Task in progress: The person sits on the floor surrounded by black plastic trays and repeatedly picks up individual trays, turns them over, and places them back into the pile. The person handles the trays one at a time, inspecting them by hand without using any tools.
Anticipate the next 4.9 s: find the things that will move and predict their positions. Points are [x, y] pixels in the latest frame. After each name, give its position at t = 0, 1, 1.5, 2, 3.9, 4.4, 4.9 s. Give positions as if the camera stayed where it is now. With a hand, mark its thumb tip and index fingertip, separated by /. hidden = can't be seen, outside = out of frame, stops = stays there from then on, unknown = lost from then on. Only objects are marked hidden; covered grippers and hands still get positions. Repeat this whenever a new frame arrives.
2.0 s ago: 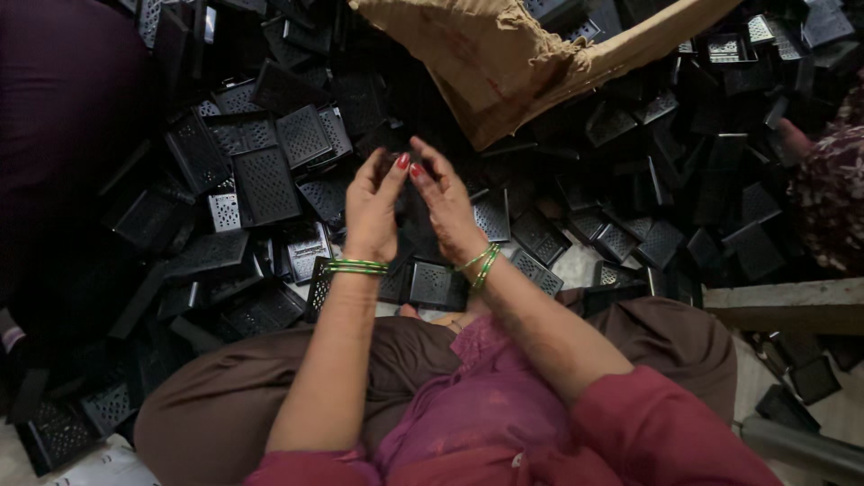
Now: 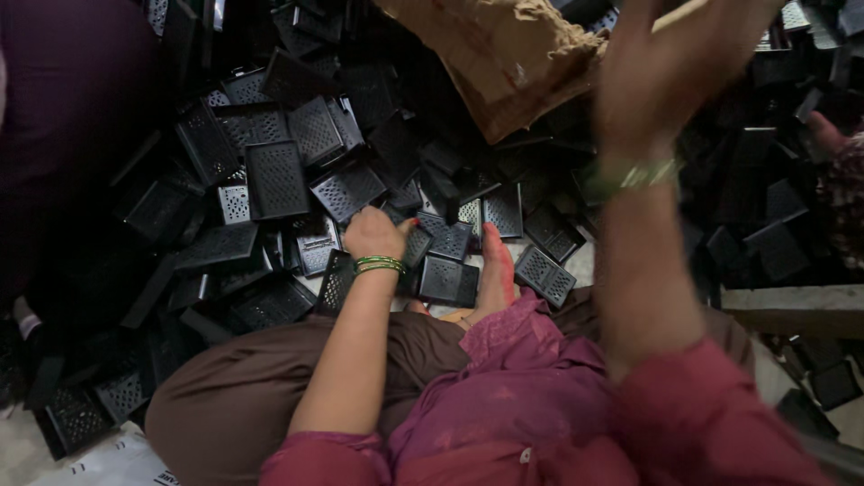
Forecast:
black perforated plastic tray: [396, 227] [457, 192] [433, 179] [428, 171] hidden hidden hidden
left hand: [413, 222]/[376, 221] [479, 232]/[462, 172] [417, 178]/[413, 145] [419, 188]/[406, 139] [430, 165]/[420, 173] [420, 163]/[417, 173] [399, 169]/[380, 159]

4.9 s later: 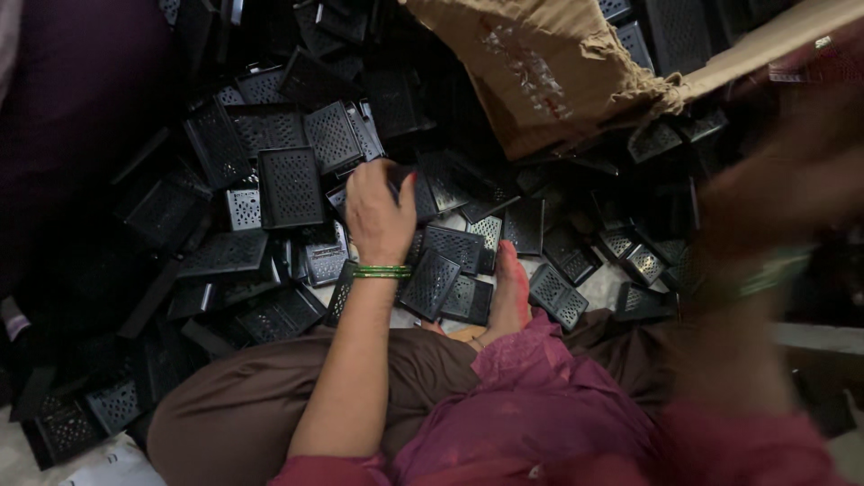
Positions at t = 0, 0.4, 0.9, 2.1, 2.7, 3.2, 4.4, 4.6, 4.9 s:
black perforated plastic tray: [346, 200] [349, 203] [367, 180] [469, 208] [462, 197] [469, 192] stops
left hand: [411, 176]/[392, 164] [403, 206]/[404, 181] [363, 189]/[364, 186] [446, 195]/[440, 187] [468, 183]/[453, 160] [457, 189]/[442, 148] [459, 193]/[441, 153] stops
right hand: [697, 116]/[830, 62] [453, 189]/[446, 140] [484, 186]/[495, 167] [463, 202]/[471, 178] [477, 181]/[482, 160] [470, 187]/[476, 145] [475, 182]/[473, 145] [469, 181]/[470, 146] [458, 185]/[463, 146]

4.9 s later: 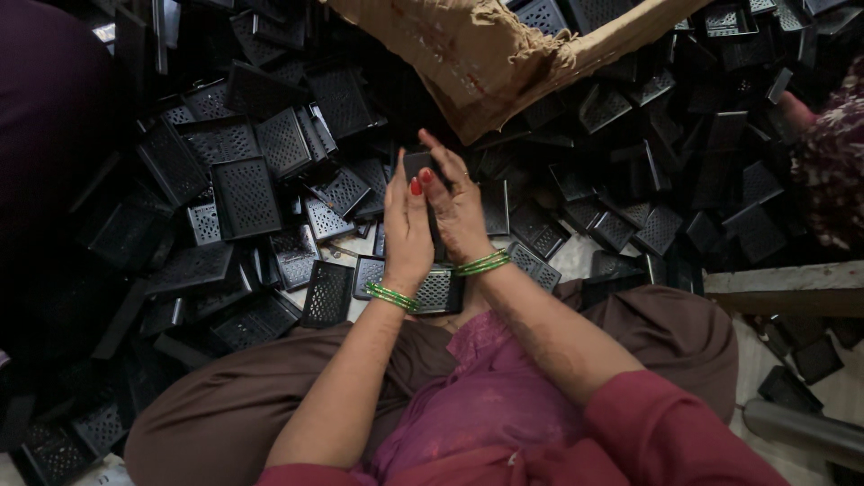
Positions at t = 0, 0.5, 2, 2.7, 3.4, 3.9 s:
black perforated plastic tray: hidden hidden [348, 191] [362, 176] [395, 166] [391, 175]
left hand: [420, 184]/[406, 151] [420, 179]/[409, 171] [359, 206]/[356, 194] [321, 153]/[330, 156] [397, 162]/[397, 163] [359, 162]/[395, 150]
right hand: [421, 176]/[424, 138] [455, 158]/[439, 176] [622, 33]/[649, 23] [434, 166]/[433, 152] [422, 192]/[414, 157] [398, 191]/[410, 152]

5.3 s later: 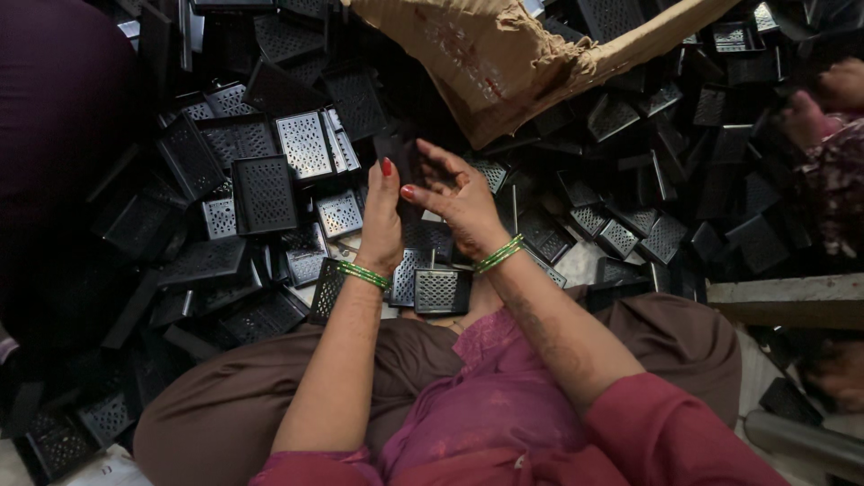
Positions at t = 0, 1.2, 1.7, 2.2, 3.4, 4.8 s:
black perforated plastic tray: [400, 173] [401, 174] [730, 14] hidden hidden hidden
black perforated plastic tray: [304, 146] [304, 146] [304, 146] [304, 146] [363, 180] [379, 168]
left hand: [383, 169]/[403, 152] [381, 166]/[381, 184] [347, 172]/[305, 146] [297, 194]/[274, 178] [339, 161]/[342, 159] [385, 165]/[372, 134]
right hand: [409, 196]/[418, 144] [416, 183]/[433, 185] outside outside [387, 162]/[393, 142] [397, 192]/[398, 155]

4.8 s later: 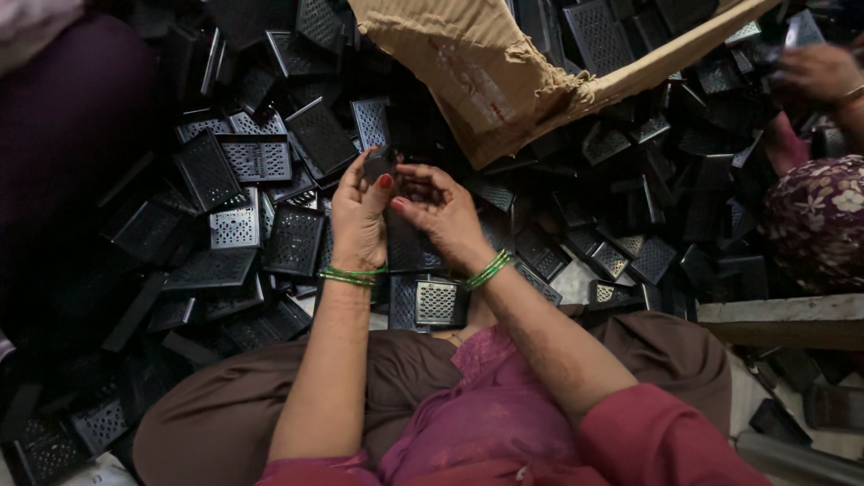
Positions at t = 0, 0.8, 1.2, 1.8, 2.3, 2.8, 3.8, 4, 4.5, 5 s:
black perforated plastic tray: [382, 182] [386, 173] [388, 172] [367, 198] [447, 73] hidden hidden hidden hidden hidden
black perforated plastic tray: hidden hidden hidden hidden [417, 250] [427, 250] [384, 221] [415, 213] [415, 186] [424, 194]
black perforated plastic tray: hidden hidden hidden hidden hidden hidden [428, 201] [427, 214] [428, 183] hidden
left hand: [388, 179]/[376, 150] [409, 193]/[373, 139] [409, 192]/[376, 142] [326, 160]/[326, 176] [370, 165]/[367, 180] [433, 268]/[429, 234] [400, 209]/[395, 182] [414, 203]/[412, 183] [428, 216]/[407, 172] [440, 238]/[417, 176]
right hand: [399, 206]/[401, 170] [404, 218]/[412, 167] [407, 217]/[411, 172] [385, 233]/[385, 217] [487, 137]/[505, 97] [587, 34]/[608, 29] [453, 188]/[455, 160] [432, 192]/[438, 171] [431, 213]/[439, 162] [437, 230]/[438, 175]

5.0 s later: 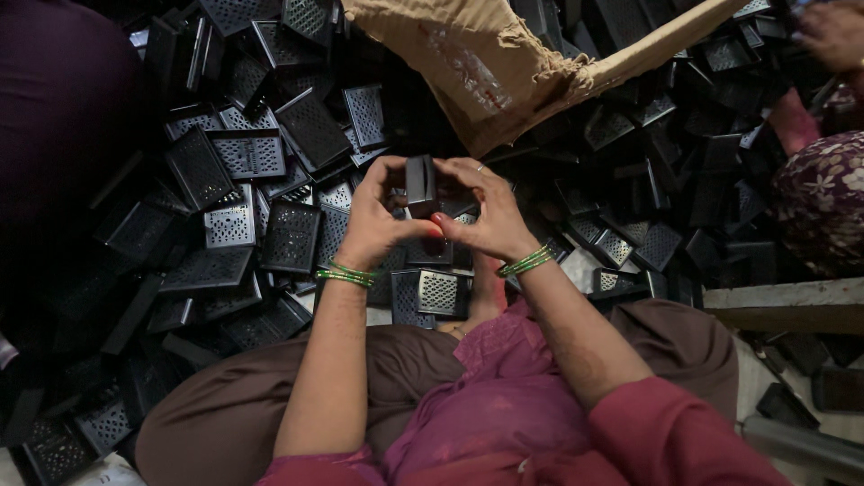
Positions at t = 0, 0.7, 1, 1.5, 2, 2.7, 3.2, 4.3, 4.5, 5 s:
black perforated plastic tray: [421, 186] [418, 189] [422, 191] [443, 178] [450, 205] [426, 124] hidden hidden hidden hidden
black perforated plastic tray: hidden hidden hidden hidden hidden hidden [336, 221] [346, 218] [375, 208] [413, 206]
black perforated plastic tray: hidden hidden hidden hidden hidden hidden hidden [403, 201] [406, 202] [426, 206]
left hand: [439, 230]/[414, 167] [440, 237]/[412, 173] [443, 239]/[416, 178] [429, 183]/[423, 156] [420, 180]/[422, 164] [346, 167]/[326, 172] [340, 234]/[308, 226] [353, 199]/[340, 206] [373, 189]/[364, 199] [388, 171]/[416, 168]
right hand: [437, 222]/[436, 165] [435, 227]/[438, 170] [441, 229]/[439, 170] [432, 208]/[452, 148] [458, 168]/[454, 160] [465, 160]/[486, 111] unknown

